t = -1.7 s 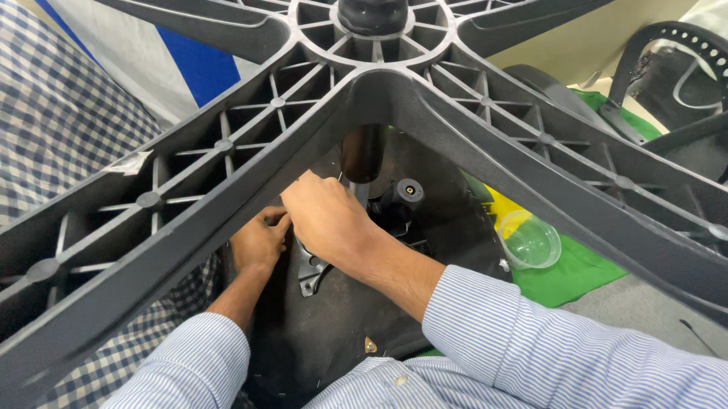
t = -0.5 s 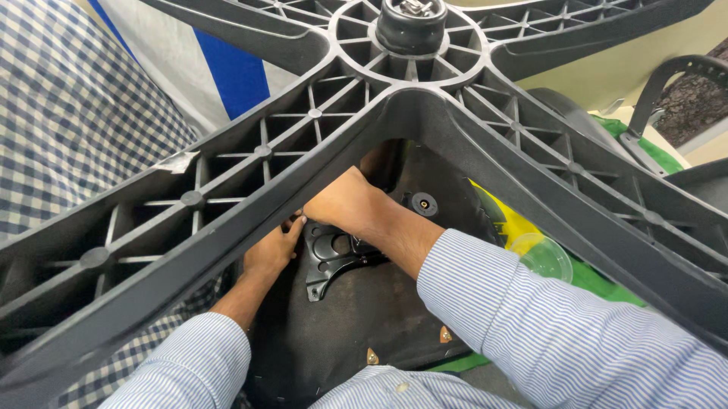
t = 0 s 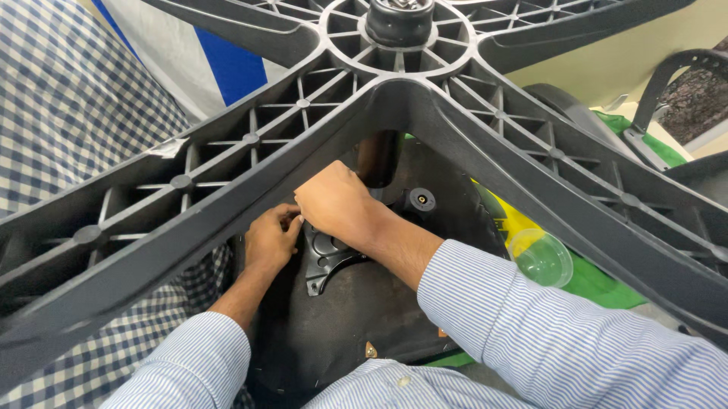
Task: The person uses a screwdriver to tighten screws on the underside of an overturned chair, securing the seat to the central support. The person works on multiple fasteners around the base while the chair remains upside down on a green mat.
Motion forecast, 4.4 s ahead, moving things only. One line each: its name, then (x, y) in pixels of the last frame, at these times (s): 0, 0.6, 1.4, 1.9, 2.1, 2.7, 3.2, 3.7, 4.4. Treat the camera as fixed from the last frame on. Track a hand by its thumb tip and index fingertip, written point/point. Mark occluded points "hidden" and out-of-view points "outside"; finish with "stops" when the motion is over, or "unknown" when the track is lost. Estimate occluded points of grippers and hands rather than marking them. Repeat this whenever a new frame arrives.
black-handled screwdriver: hidden (337, 232) (340, 192) (333, 190) (327, 189) (357, 235) (339, 219) (323, 215) hidden
left hand: (302, 219)/(299, 210) (309, 239)/(299, 214) (309, 241)/(311, 234) (309, 242)/(313, 238) (310, 246)/(314, 239) (300, 242)/(299, 222) (306, 242)/(297, 220) (304, 244)/(297, 218) (300, 239)/(293, 221)
right hand: (305, 199)/(311, 196) (347, 243)/(362, 247) (354, 233)/(335, 207) (347, 230)/(332, 198) (346, 229)/(330, 198) (364, 249)/(365, 231) (333, 227)/(335, 208) (325, 223)/(323, 209) (301, 202)/(293, 189)

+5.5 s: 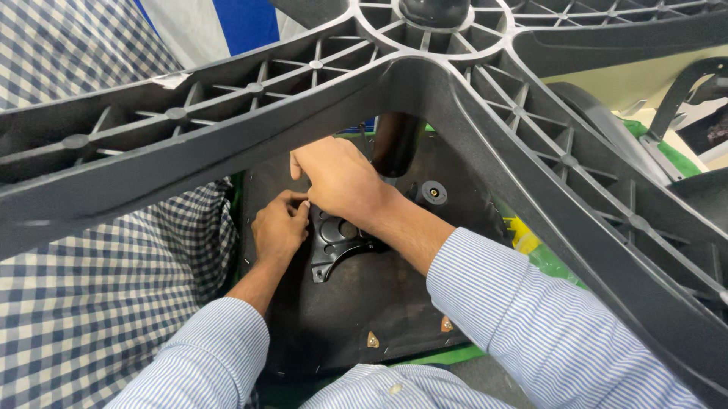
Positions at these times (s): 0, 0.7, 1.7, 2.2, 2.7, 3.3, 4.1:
right hand: (305, 177)/(303, 169) (304, 175)/(298, 164) (309, 172)/(295, 156) (313, 168)/(316, 162) (312, 164)/(311, 166) (307, 179)/(306, 168) (315, 173)/(311, 161)

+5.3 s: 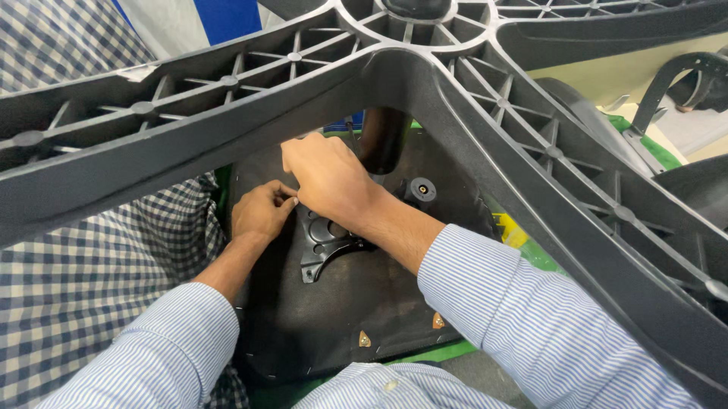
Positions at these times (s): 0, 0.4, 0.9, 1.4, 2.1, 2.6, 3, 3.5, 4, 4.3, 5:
right hand: (293, 175)/(298, 168) (294, 185)/(300, 174) (293, 180)/(303, 165) (291, 180)/(299, 171) (301, 180)/(304, 172) (300, 168)/(303, 169) (299, 186)/(309, 177) (297, 171)/(301, 171) (302, 167)/(311, 172) (302, 172)/(307, 169) (299, 180)/(302, 169)

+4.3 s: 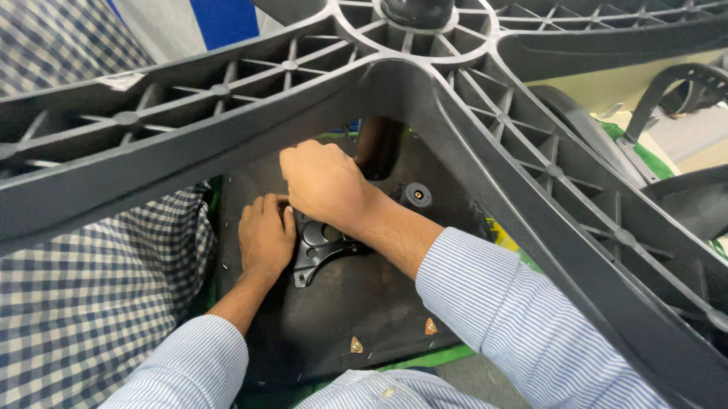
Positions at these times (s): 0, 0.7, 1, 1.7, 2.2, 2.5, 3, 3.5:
right hand: (293, 179)/(298, 176) (290, 187)/(293, 176) (289, 181)/(296, 177) (291, 196)/(300, 171) (285, 198)/(290, 185) (283, 200)/(293, 190) (283, 183)/(287, 184) (296, 177)/(302, 176)

